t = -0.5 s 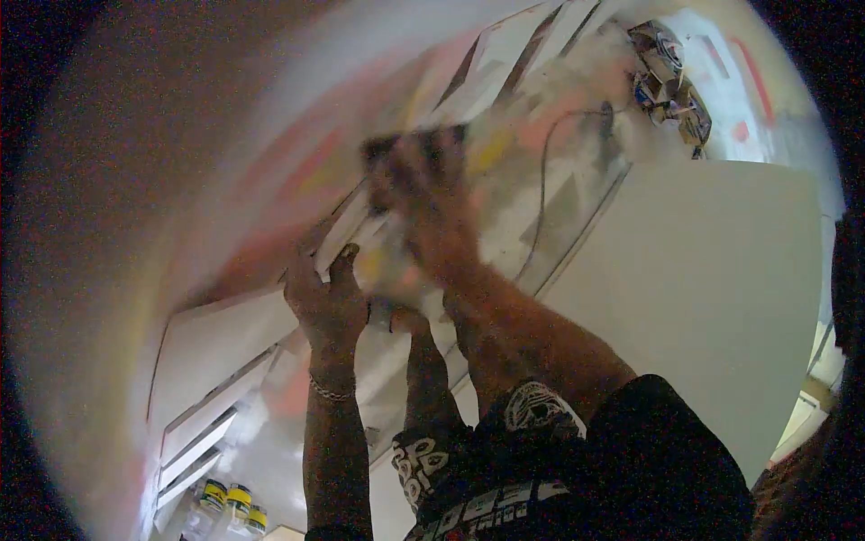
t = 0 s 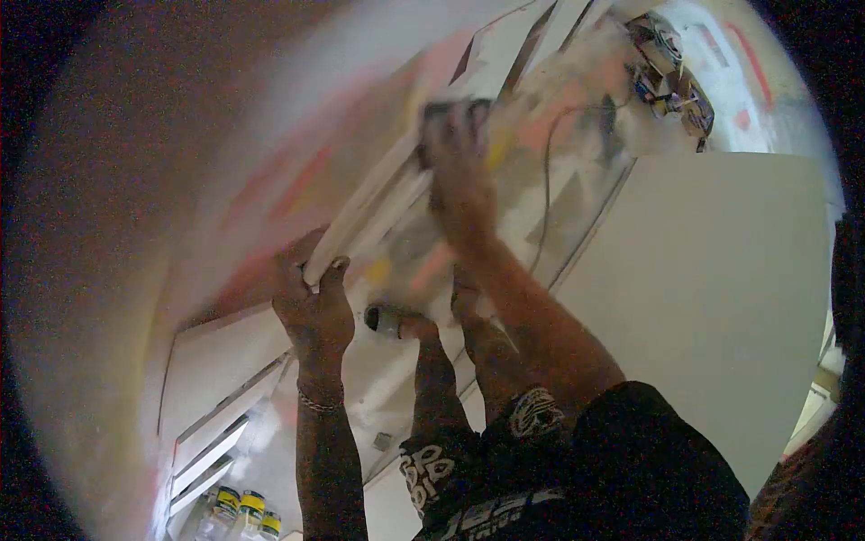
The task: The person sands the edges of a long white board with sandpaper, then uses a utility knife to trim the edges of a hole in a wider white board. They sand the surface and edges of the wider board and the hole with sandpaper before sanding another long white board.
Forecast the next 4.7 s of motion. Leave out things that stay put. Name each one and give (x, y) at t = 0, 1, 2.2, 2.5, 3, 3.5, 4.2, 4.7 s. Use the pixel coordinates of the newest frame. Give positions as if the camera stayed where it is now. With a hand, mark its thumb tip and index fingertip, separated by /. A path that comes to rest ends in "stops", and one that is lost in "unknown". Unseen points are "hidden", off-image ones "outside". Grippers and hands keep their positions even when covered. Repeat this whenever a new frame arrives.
black sandpaper sheet: (456, 128) (459, 92) (444, 143) (456, 135) (460, 142) (476, 128) (499, 95) (418, 166)
long white board: (376, 196) (375, 189) (381, 198) (385, 192) (385, 201) (396, 193) (398, 183) (362, 213)
left hand: (334, 258)/(315, 237) (327, 258)/(320, 226) (344, 264)/(344, 222) (351, 266)/(338, 233) (349, 276)/(344, 237) (355, 272)/(354, 236) (360, 258)/(348, 229) (345, 267)/(339, 234)
right hand: (431, 166)/(422, 118) (447, 138)/(409, 107) (467, 165)/(430, 143) (479, 177)/(431, 155) (488, 175)/(435, 146) (492, 164)/(453, 140) (518, 141)/(465, 109) (439, 214)/(386, 192)

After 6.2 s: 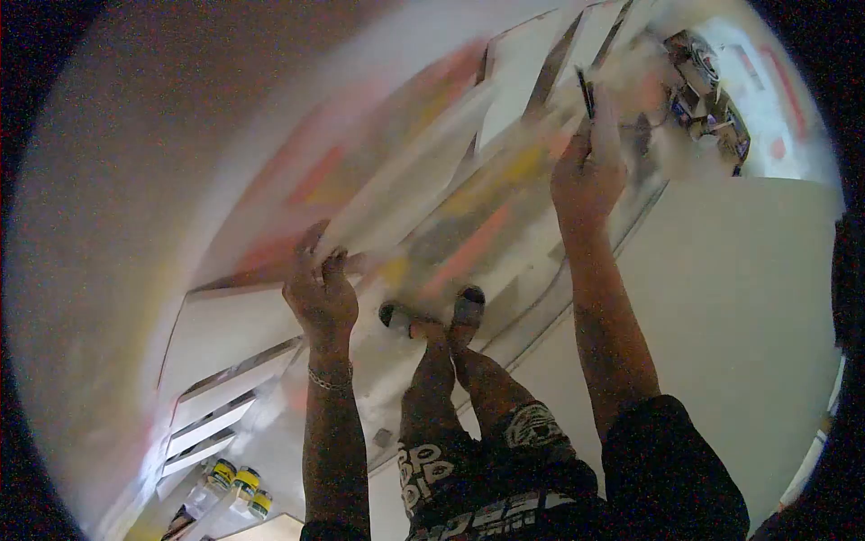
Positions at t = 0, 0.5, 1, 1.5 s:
black sandpaper sheet: (587, 95) (473, 107) (493, 83) (469, 74)
long white board: (406, 179) (393, 184) (382, 181) (378, 175)
left hand: (336, 252)/(321, 227) (350, 231)/(337, 211) (352, 228)/(337, 204) (346, 224)/(337, 206)
right hand: (581, 129)/(581, 87) (461, 161)/(424, 126) (482, 138)/(448, 99) (470, 138)/(425, 107)

